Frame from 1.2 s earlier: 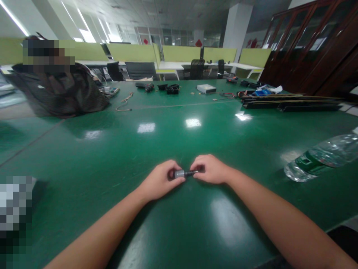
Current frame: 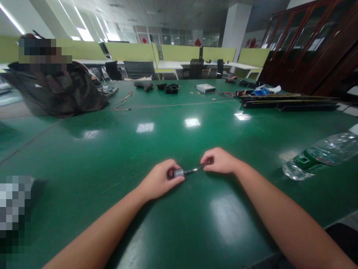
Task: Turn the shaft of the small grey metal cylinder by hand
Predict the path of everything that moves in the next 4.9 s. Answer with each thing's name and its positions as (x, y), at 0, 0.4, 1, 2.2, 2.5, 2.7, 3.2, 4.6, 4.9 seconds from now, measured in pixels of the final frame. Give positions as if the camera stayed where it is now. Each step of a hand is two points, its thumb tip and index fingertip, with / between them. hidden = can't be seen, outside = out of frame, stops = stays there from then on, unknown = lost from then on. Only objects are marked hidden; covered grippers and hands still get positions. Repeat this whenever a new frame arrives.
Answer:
right hand: (204, 170)/(201, 166) (188, 177)/(186, 174) (190, 177)/(186, 174) (194, 176)/(190, 174) (195, 176)/(192, 174) (196, 175)/(193, 173) (205, 169)/(201, 167) (190, 177)/(186, 175) (190, 177)/(187, 174)

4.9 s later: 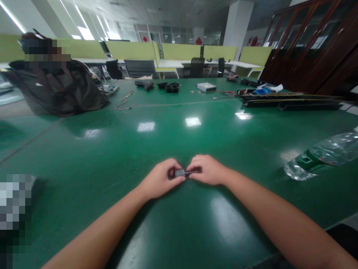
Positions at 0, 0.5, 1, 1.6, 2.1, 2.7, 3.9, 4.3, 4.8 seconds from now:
right hand: (191, 177)/(187, 174) (193, 176)/(189, 174) (192, 177)/(190, 174) (196, 176)/(194, 173) (202, 172)/(200, 169) (189, 178)/(187, 174) (193, 177)/(190, 175) stops

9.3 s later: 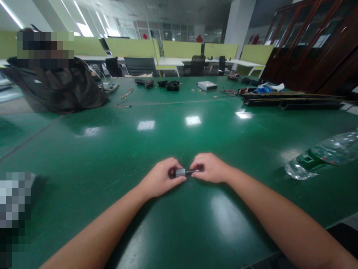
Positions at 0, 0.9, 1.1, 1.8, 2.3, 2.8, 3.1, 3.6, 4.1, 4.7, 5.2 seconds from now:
right hand: (193, 175)/(191, 173) (196, 174)/(195, 172) (196, 174)/(195, 172) (200, 173)/(198, 170) (203, 172)/(200, 169) (189, 176)/(187, 172) (190, 175)/(187, 173) (189, 175)/(186, 172) (191, 175)/(188, 173) (192, 176)/(189, 173) (194, 175)/(192, 172)

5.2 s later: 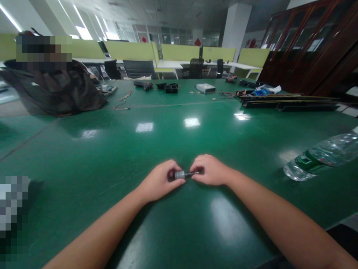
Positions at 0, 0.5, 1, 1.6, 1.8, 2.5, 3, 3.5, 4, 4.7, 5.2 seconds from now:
right hand: (194, 178)/(192, 175) (201, 175)/(198, 172) (193, 176)/(192, 173) (190, 178)/(187, 175) (190, 179)/(186, 175) (191, 178)/(188, 175) (193, 178)/(189, 175) (191, 179)/(189, 175) (194, 178)/(193, 175) (207, 172)/(204, 168) (187, 178)/(185, 176)

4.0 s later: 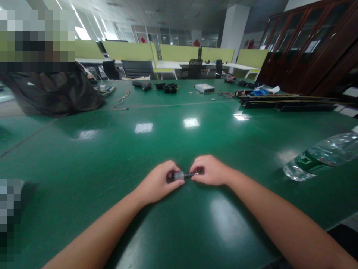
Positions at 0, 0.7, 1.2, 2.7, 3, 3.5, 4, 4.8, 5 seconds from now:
right hand: (193, 179)/(192, 176) (206, 173)/(203, 169) (186, 179)/(184, 177) (191, 179)/(188, 176) (193, 179)/(190, 176) (194, 179)/(192, 176) (198, 177)/(195, 174) (189, 180)/(187, 176) (187, 179)/(185, 176)

